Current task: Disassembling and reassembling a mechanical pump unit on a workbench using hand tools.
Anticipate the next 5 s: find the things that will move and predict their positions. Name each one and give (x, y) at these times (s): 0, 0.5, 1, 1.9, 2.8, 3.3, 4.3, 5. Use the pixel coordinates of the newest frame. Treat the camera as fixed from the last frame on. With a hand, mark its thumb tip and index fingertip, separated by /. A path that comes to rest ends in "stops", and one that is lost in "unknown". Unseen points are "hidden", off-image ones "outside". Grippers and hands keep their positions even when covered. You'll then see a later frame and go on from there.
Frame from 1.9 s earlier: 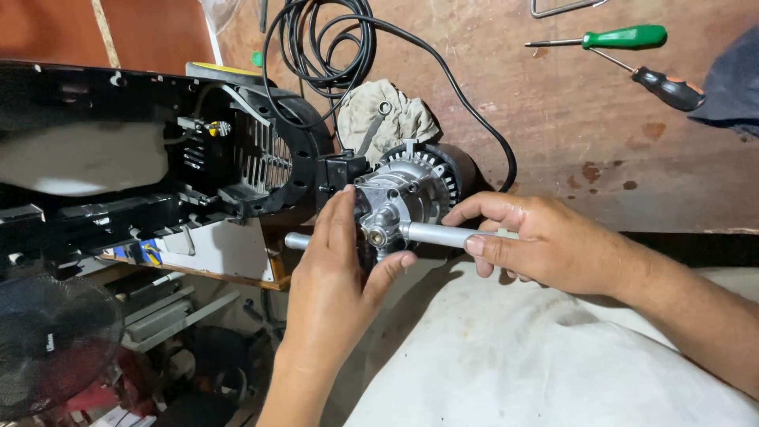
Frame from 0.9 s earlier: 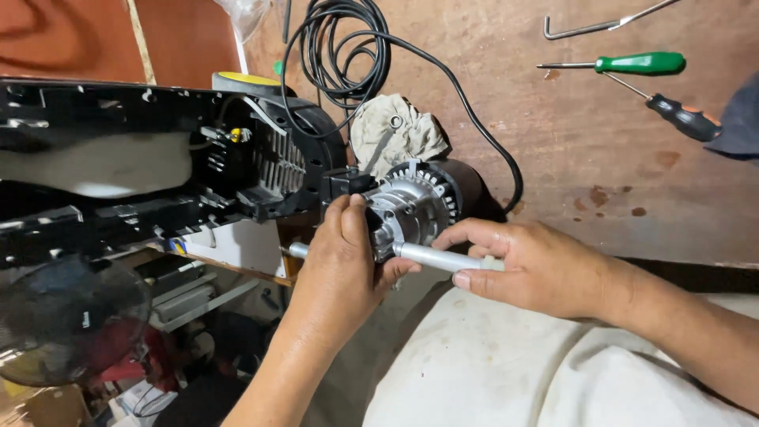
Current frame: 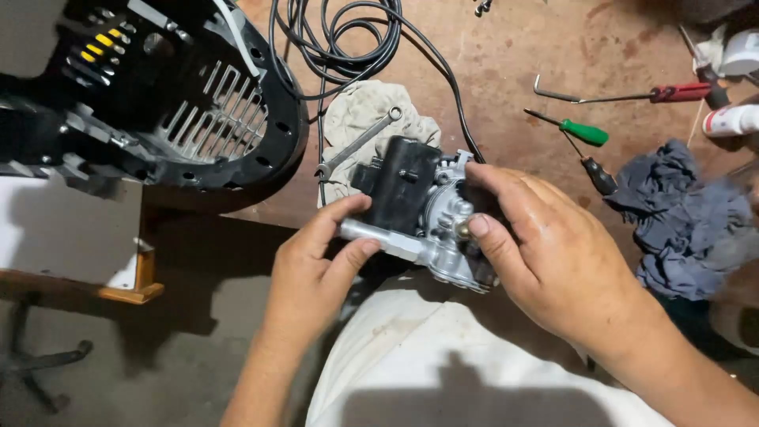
silver pump head with pipes: (457, 243) (469, 247) (470, 247) (473, 224) (468, 201) (463, 207) (461, 192) (462, 201)
left hand: (372, 239)/(361, 193) (379, 246)/(381, 225) (381, 248)/(381, 221) (382, 250)/(382, 214) (367, 273)/(363, 249) (326, 376)/(319, 368) (413, 253)/(364, 199) (444, 219)/(386, 166)
right hand: (475, 218)/(476, 167) (457, 181)/(457, 167) (455, 183)/(452, 169) (448, 163)/(444, 166) (436, 168)/(456, 187) (443, 186)/(473, 200) (458, 221)/(452, 196) (457, 221)/(452, 196)

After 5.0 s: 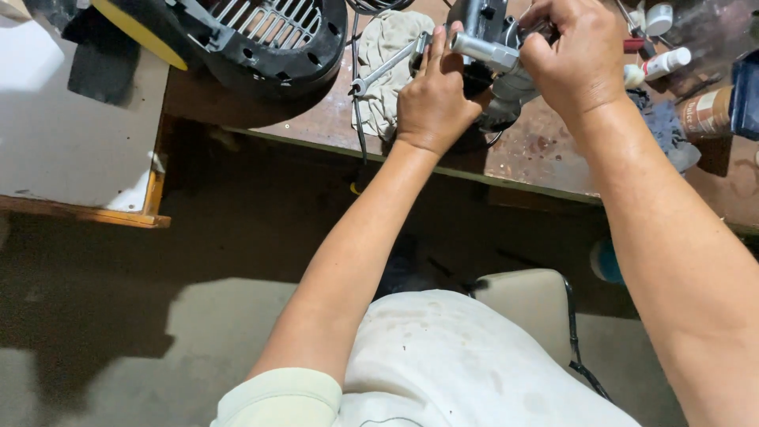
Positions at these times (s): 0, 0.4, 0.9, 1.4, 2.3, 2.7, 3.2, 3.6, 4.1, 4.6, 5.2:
silver pump head with pipes: (519, 57) (526, 62) (529, 59) (549, 50) stops
left hand: (496, 88)/(456, 26) (490, 91)/(451, 34) (486, 93)/(445, 31) (484, 94)/(443, 32) (490, 1)/outside outside (487, 26)/(434, 14) (477, 59)/(447, 51) (469, 98)/(424, 68) (471, 97)/(431, 72) (381, 150)/(363, 114)
right hand: (537, 41)/(529, 25) (550, 26)/(522, 21) (559, 12)/(530, 6) (688, 13)/(665, 5) (562, 122)/(567, 106) (563, 127)/(566, 110) (558, 126)/(562, 102) (535, 132)/(536, 116) (533, 132)/(535, 119) (530, 129)/(536, 119) (526, 131)/(535, 122)

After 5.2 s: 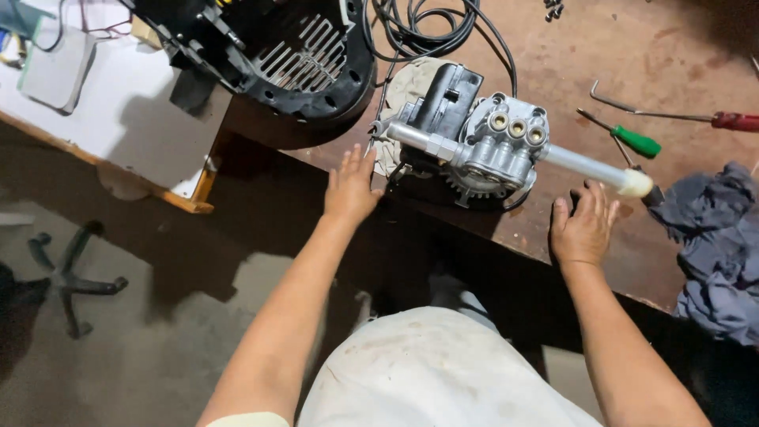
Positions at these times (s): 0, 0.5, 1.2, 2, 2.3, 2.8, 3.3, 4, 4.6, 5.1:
right hand: (560, 201)/(577, 193) (562, 201)/(575, 194) (558, 196)/(576, 192) (557, 197)/(575, 191) (562, 199)/(573, 193) (562, 196)/(579, 191) (561, 198)/(575, 191) (558, 203)/(586, 182) (596, 169)/(602, 132) (553, 199)/(560, 177)

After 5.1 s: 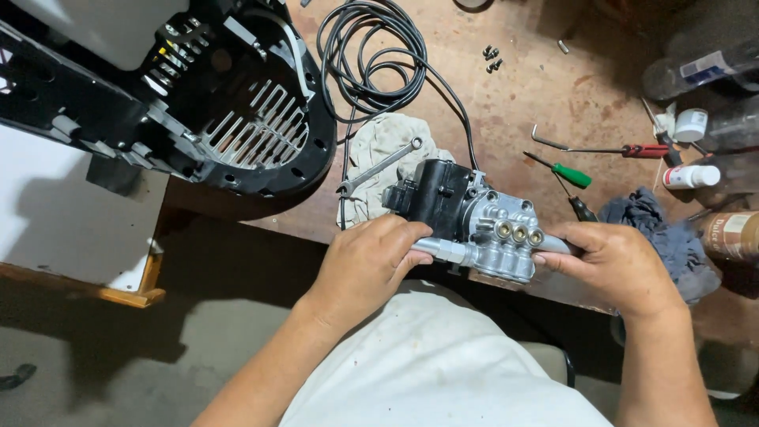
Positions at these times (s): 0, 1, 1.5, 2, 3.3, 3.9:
left hand: (430, 258)/(424, 232) (431, 261)/(432, 216) (299, 100)/(275, 74) (282, 72)/(279, 42) (271, 153)/(227, 130) (350, 187)/(343, 206)
right hand: (542, 261)/(543, 239) (557, 253)/(556, 226) (592, 225)/(594, 206) (521, 238)/(541, 227) (530, 242)/(550, 234) (567, 232)/(591, 213)

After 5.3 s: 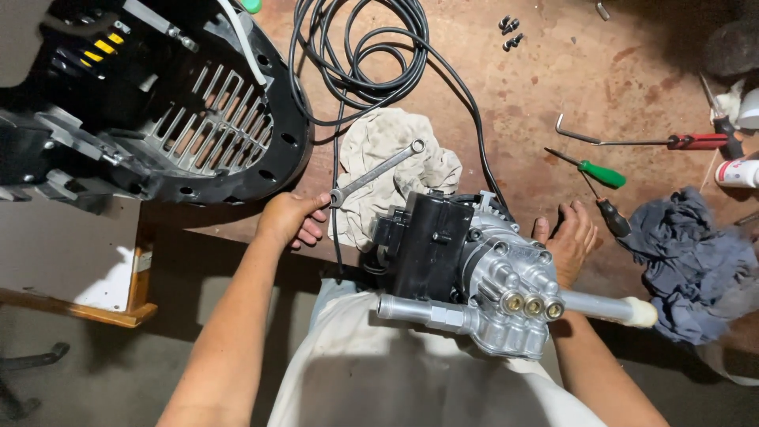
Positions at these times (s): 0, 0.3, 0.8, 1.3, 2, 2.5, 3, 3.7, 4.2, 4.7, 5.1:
silver pump head with pipes: (515, 306) (515, 306) (515, 306) (515, 306) (515, 306) (515, 306) (512, 305) (513, 304) (515, 306) (519, 302) (656, 256)
right hand: (540, 219)/(563, 204) (541, 219)/(563, 203) (541, 218)/(563, 204) (539, 217)/(563, 202) (540, 218)/(564, 202) (549, 216)/(568, 203) (564, 321)/(578, 282) (552, 302)/(575, 285) (555, 306)/(570, 283) (563, 304)/(575, 281) (670, 273)/(668, 275)

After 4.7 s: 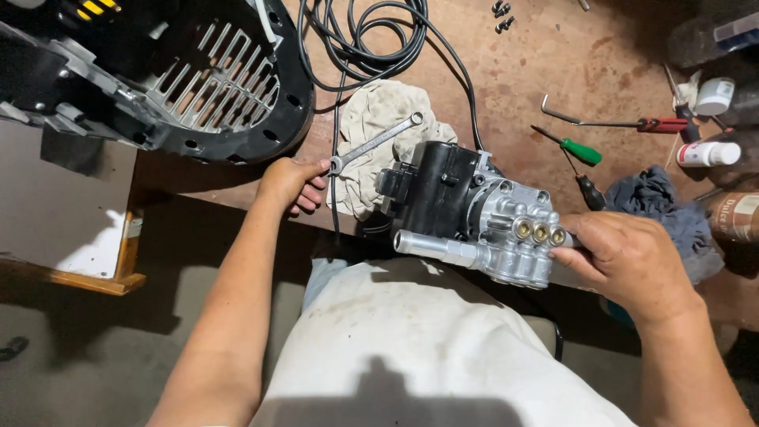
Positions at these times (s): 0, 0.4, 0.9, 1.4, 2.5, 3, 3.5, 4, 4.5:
silver pump head with pipes: (519, 240) (644, 172) (406, 154) (250, 124) (216, 50) (190, 47) stops
left hand: (328, 161)/(323, 187) (329, 161)/(324, 187) (318, 172)/(318, 189) (243, 235)/(250, 232) (203, 243)/(211, 234) (205, 240)/(213, 231) (253, 236)/(261, 225) (345, 226)/(335, 181) (347, 227)/(303, 176)
right hand: (555, 250)/(565, 229) (650, 206)/(649, 209) (419, 242)/(451, 264) (260, 170)/(267, 185) (235, 86)/(243, 69) (230, 141)/(229, 95) (382, 278)/(390, 266) (523, 226)/(535, 205) (528, 211)/(560, 177)

